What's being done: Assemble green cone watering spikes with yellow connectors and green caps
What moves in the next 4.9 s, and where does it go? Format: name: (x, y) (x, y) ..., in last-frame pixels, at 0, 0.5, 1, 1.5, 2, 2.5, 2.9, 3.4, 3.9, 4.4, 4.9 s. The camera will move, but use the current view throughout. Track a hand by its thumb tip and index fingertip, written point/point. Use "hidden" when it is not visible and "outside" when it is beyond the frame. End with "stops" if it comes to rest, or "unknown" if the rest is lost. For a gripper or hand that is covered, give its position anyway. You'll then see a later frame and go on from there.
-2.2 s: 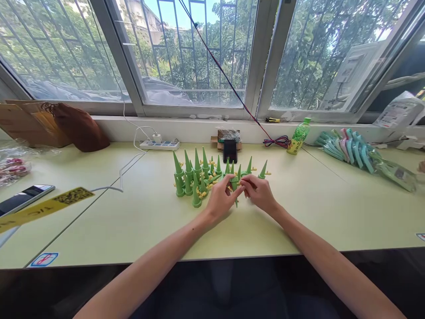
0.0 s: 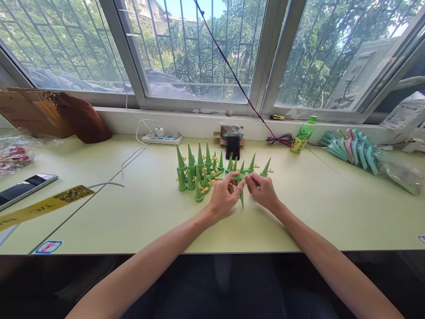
green cone watering spike: (240, 188) (245, 185) (245, 180) (244, 182) (242, 179) (243, 178) (246, 176) (243, 182) (245, 186) (245, 185) (244, 180)
left hand: (245, 183)/(242, 176) (248, 188)/(246, 177) (234, 170)/(240, 194) (241, 174)/(247, 198) (251, 188)/(242, 192) (248, 188)/(243, 186) (241, 179)/(240, 188) (242, 175)/(246, 195) (247, 181)/(244, 195) (249, 188)/(243, 189) (249, 186)/(243, 182)

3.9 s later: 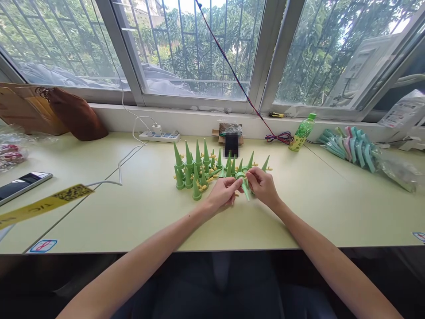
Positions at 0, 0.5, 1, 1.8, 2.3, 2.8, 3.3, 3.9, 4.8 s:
green cone watering spike: (244, 183) (243, 183) (242, 178) (244, 182) (241, 176) (243, 175) (245, 181) stops
left hand: (245, 179)/(242, 193) (247, 185)/(241, 187) (247, 184)/(241, 180) (242, 173)/(244, 193) (248, 187)/(241, 190) (245, 182)/(241, 174) (243, 174)/(245, 192) (247, 184)/(241, 182) (242, 180)/(238, 182)

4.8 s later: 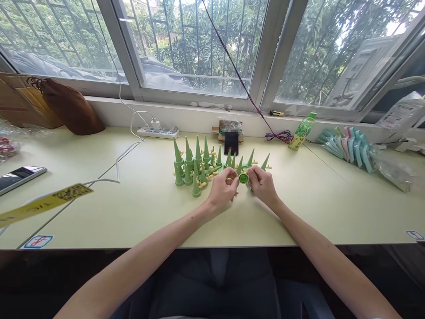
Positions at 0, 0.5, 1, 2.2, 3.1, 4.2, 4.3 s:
left hand: (241, 178)/(238, 180) (243, 172)/(243, 188) (247, 184)/(239, 188) (247, 179)/(240, 179) (248, 182)/(241, 172) (247, 178)/(241, 188) (248, 182)/(241, 187)

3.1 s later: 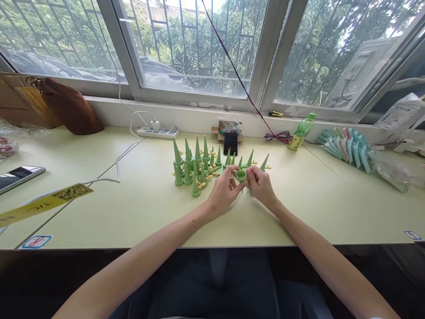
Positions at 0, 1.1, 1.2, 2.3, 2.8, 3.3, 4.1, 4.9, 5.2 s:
left hand: (247, 183)/(241, 173) (246, 179)/(240, 188) (248, 182)/(241, 187) (238, 170)/(237, 183) (243, 172)/(242, 195) (247, 179)/(239, 189) (248, 184)/(235, 179) (236, 167)/(241, 190) (237, 168)/(242, 192)

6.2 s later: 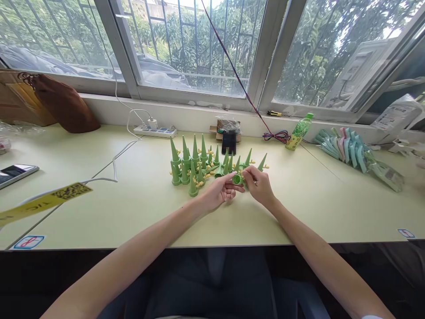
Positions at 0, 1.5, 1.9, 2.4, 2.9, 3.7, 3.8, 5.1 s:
green cone watering spike: (237, 180) (239, 176) (237, 174) (235, 171) (235, 170) (235, 170) (236, 170) (233, 172)
left hand: (236, 172)/(240, 184) (247, 182)/(238, 182) (246, 184)/(236, 181) (242, 175)/(236, 174) (243, 179)/(237, 176) (244, 178)/(238, 177) (243, 178)/(239, 176) (237, 175)/(233, 176)

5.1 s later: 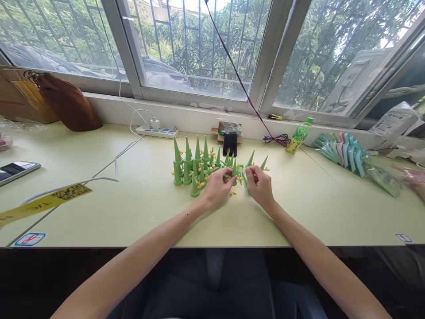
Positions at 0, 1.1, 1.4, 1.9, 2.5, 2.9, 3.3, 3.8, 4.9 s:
left hand: (238, 177)/(234, 178) (238, 180)/(233, 178) (247, 200)/(239, 207) (247, 207)/(239, 214) stops
right hand: (247, 170)/(246, 177) (250, 168)/(249, 175) (254, 168)/(252, 172) (242, 156)/(239, 157) (240, 165)/(233, 164) (241, 167)/(232, 167) (241, 168)/(233, 168) (240, 170)/(233, 168) (240, 161)/(239, 164)

